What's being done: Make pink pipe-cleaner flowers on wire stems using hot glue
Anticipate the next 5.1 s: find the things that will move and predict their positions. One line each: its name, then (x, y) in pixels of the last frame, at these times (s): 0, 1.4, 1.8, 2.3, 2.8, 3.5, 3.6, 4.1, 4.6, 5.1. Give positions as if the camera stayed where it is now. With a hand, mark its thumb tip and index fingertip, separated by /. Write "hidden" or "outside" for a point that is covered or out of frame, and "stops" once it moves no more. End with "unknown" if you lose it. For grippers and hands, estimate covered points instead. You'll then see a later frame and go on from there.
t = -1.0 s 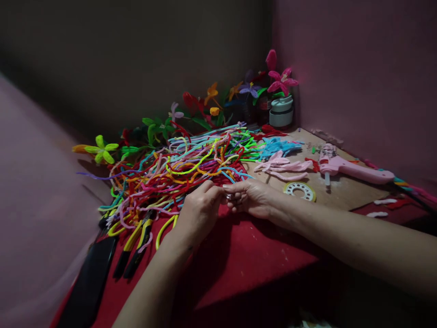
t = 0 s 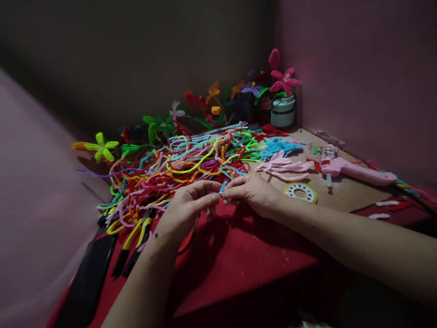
pink stamen bundle with blue pipe cleaner: (223, 190) (222, 197) (224, 199) (220, 192) (217, 191) (223, 196) (223, 197) (223, 200) (222, 202) (220, 192)
left hand: (221, 196)/(223, 190) (224, 189)/(220, 195) (224, 201)/(225, 196) (219, 195)/(218, 197) (221, 192)/(219, 187) (216, 203)/(225, 199) (218, 207)/(227, 202) (215, 209)/(222, 211) (222, 204)/(216, 211) (223, 205)/(220, 185)
right hand: (224, 196)/(224, 200) (228, 198)/(222, 205) (227, 199)/(225, 203) (224, 199)/(222, 202) (225, 198)/(221, 204) (228, 202)/(228, 202) (227, 203)/(229, 204) (227, 208)/(227, 210) (230, 203)/(231, 212) (226, 195)/(228, 197)

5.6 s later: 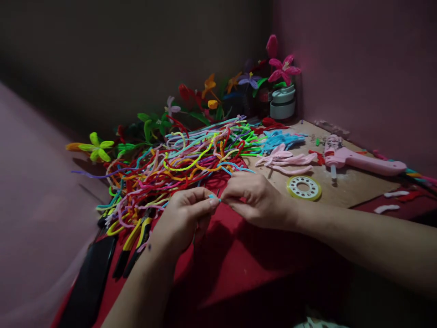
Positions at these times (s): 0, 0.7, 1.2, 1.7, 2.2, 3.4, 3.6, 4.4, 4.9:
pink stamen bundle with blue pipe cleaner: (216, 199) (220, 198) (216, 201) (223, 195) (222, 200) (225, 199) (224, 199) (228, 189) (228, 187)
left hand: (220, 200)/(215, 209) (219, 201)/(219, 204) (216, 199)/(214, 209) (222, 199)/(222, 198) (224, 201)/(221, 209) (226, 201)/(226, 209) (227, 204)/(229, 209) (229, 194)/(227, 202) (230, 192)/(227, 203)
right hand: (227, 199)/(228, 211) (227, 196)/(226, 204) (228, 197)/(231, 206) (227, 194)/(227, 201) (228, 200)/(225, 206) (229, 198)/(223, 199) (230, 199)/(225, 202) (307, 191)/(302, 194) (309, 201)/(298, 189)

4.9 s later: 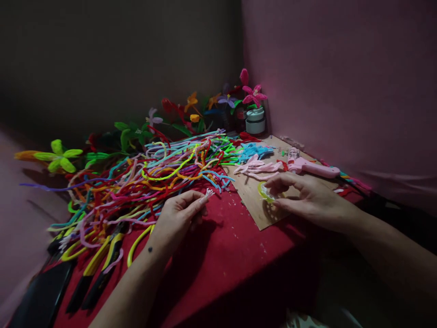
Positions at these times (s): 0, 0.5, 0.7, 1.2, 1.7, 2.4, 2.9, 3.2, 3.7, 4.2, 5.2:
yellowish clear tape roll: (270, 192) (225, 202) (218, 203) (222, 204) (221, 206) (215, 220) (220, 216) (228, 208) stops
pink stamen bundle with blue pipe cleaner: (208, 193) (208, 193) (204, 193) (200, 191) (209, 196) (206, 193) (201, 191) (199, 188) (200, 189) (206, 192) (209, 192)
left hand: (209, 198)/(207, 208) (209, 201)/(211, 203) (204, 199)/(206, 202) (202, 197)/(203, 200) (210, 202)/(213, 205) (207, 201)/(210, 205) (202, 198)/(205, 201) (202, 196)/(206, 196) (202, 194)/(206, 196) (210, 200)/(213, 197) (213, 201)/(213, 207)
right hand: (275, 200)/(267, 191) (231, 208)/(224, 201) (224, 209)/(217, 203) (226, 208)/(217, 201) (224, 210)/(216, 201) (211, 214)/(206, 215) (204, 206)/(209, 206) (211, 200)/(214, 205) (211, 202)/(213, 207) (207, 201)/(211, 207) (208, 198)/(209, 200)

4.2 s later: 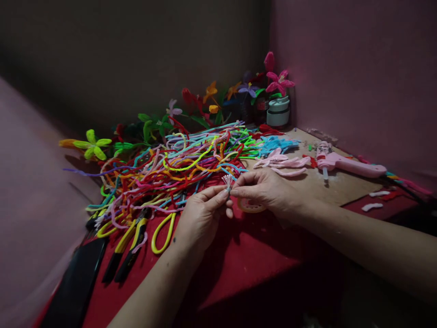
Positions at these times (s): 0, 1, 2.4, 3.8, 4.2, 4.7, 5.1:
yellowish clear tape roll: (251, 203) (251, 204) (246, 196) stops
pink stamen bundle with blue pipe cleaner: (228, 184) (231, 184) (230, 175) (230, 178) (231, 178) (232, 173) (231, 172)
thin dark wire stem: hidden hidden (199, 185) (214, 219) hidden hidden hidden
left hand: (232, 192)/(234, 190) (235, 194)/(235, 199) (211, 201)/(211, 209) (225, 195)/(225, 199) (233, 196)/(224, 176) (229, 194)/(234, 178) (223, 193)/(231, 179)
right hand: (230, 192)/(234, 199) (231, 190)/(230, 193) (230, 180)/(235, 181) (230, 181)/(233, 180) (230, 178)/(230, 179) (229, 180)/(230, 180) (228, 179)/(227, 179)

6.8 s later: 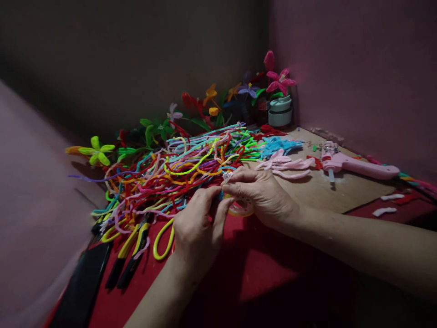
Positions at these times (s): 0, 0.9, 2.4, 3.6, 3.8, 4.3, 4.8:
left hand: (227, 203)/(226, 193) (223, 196)/(221, 207) (226, 196)/(226, 208) (225, 201)/(226, 209) (226, 197)/(227, 206) (223, 195)/(223, 205) (225, 195)/(227, 207)
right hand: (224, 187)/(224, 188) (226, 194)/(224, 195) (227, 197)/(226, 193) (226, 199)/(226, 198) (226, 194)/(227, 194) (223, 191)/(221, 193) (227, 194)/(228, 193)

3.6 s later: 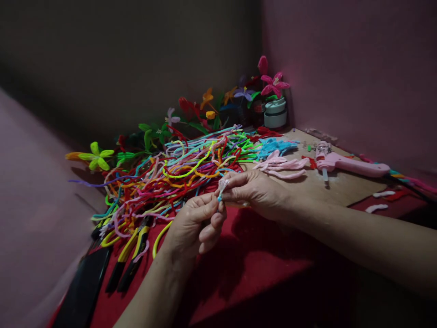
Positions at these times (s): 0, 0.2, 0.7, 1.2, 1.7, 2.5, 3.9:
yellowish clear tape roll: hidden hidden hidden (239, 200) (243, 200) (249, 200) (244, 199)
left hand: (221, 202)/(222, 209) (222, 198)/(223, 206) (219, 196)/(220, 206) (222, 196)/(223, 208) (222, 198)/(222, 206) (224, 197)/(223, 197) (218, 194)/(217, 203)
right hand: (222, 200)/(221, 199) (221, 195)/(222, 195) (219, 192)/(218, 194) (222, 195)/(224, 194) (222, 193)/(225, 200) (224, 188)/(224, 192) (223, 192)/(221, 193)

